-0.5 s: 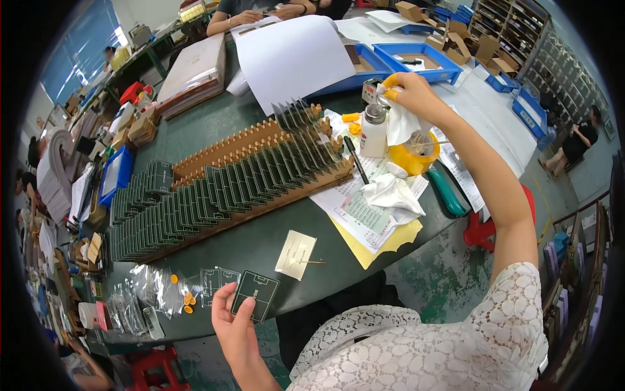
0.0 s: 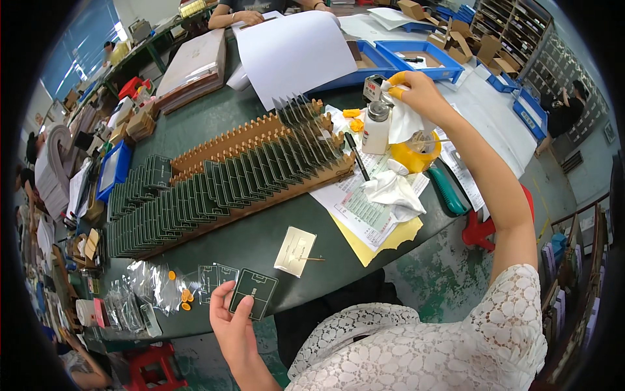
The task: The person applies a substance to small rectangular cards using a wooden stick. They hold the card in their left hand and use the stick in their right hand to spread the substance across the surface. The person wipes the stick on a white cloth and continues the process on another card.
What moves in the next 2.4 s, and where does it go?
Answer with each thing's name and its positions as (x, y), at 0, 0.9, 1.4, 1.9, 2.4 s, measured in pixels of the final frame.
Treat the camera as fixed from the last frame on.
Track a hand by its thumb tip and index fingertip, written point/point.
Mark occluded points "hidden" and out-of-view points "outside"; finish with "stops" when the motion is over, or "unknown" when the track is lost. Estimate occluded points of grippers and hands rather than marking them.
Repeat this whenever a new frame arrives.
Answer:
green rectangular card with soccer field print: (253, 294) (267, 289) (270, 291) (277, 300) (281, 303)
white wiping cloth: (402, 117) (411, 133) (401, 146) (333, 244) (319, 245)
left hand: (249, 299)/(231, 281) (263, 296)/(245, 275) (268, 296)/(251, 275) (275, 305)/(254, 281) (281, 307)/(259, 283)
right hand: (392, 91)/(388, 85) (403, 112)/(393, 103) (401, 125)/(388, 116) (325, 233)/(307, 224) (328, 251)/(310, 245)

